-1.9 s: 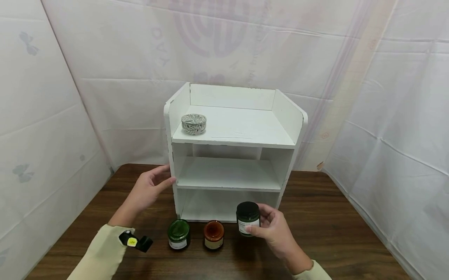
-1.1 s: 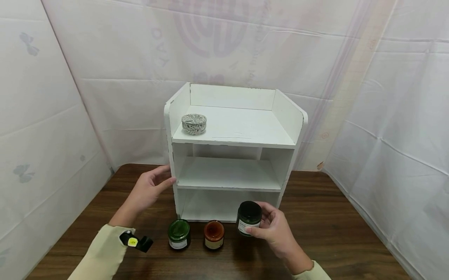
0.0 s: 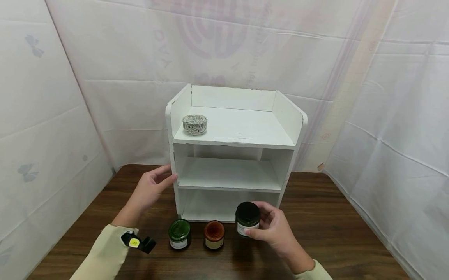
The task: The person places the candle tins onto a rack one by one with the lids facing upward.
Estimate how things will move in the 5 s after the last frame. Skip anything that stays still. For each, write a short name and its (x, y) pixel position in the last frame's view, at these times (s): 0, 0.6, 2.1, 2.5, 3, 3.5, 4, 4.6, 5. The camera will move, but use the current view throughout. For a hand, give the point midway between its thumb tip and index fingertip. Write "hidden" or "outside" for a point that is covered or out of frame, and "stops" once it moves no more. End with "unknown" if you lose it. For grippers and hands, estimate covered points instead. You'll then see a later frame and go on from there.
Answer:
green candle jar with black lid and white label: (248, 219) (242, 215) (239, 204) (239, 200) (237, 192) (238, 183) (238, 175) (237, 167) (233, 159)
right hand: (241, 219) (235, 215) (231, 204) (231, 199) (230, 192) (230, 182) (230, 173) (229, 165) (227, 157)

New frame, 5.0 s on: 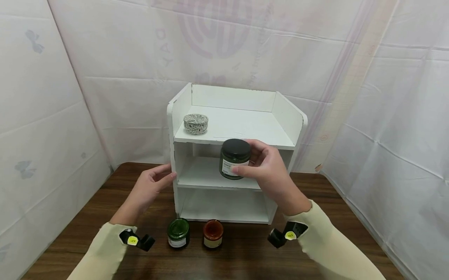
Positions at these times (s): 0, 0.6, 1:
green candle jar with black lid and white label: (234, 159) (230, 146) (228, 137)
right hand: (228, 157) (222, 143) (221, 134)

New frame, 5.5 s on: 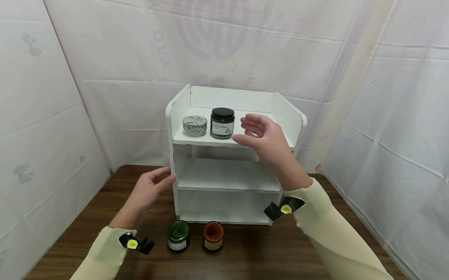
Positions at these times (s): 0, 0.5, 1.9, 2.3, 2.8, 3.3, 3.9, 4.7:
right hand: (234, 126) (243, 143) (230, 205) (226, 213) (217, 223) (213, 228) (209, 232) (206, 235)

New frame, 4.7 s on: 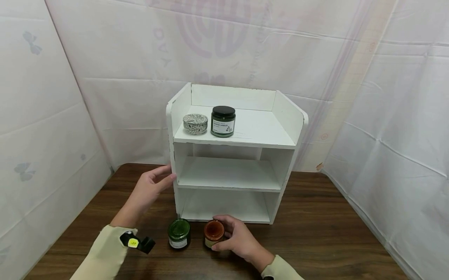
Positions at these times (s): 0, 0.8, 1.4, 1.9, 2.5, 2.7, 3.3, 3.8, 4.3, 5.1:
amber candle jar with black lid and tan label: (214, 235) (213, 235) (215, 236) (215, 235) (218, 233) (219, 232) (220, 226) (222, 223) stops
right hand: (207, 233) (206, 235) (206, 236) (207, 235) (210, 232) (211, 231) (214, 225) (216, 221) (217, 221) (218, 216)

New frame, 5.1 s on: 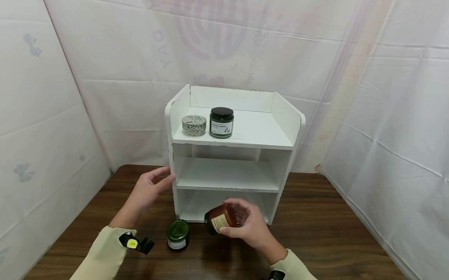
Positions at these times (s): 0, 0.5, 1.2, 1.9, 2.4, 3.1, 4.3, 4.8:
amber candle jar with black lid and tan label: (220, 219) (222, 216) (223, 215) (224, 214) (224, 213) (225, 212) (226, 210) (227, 209)

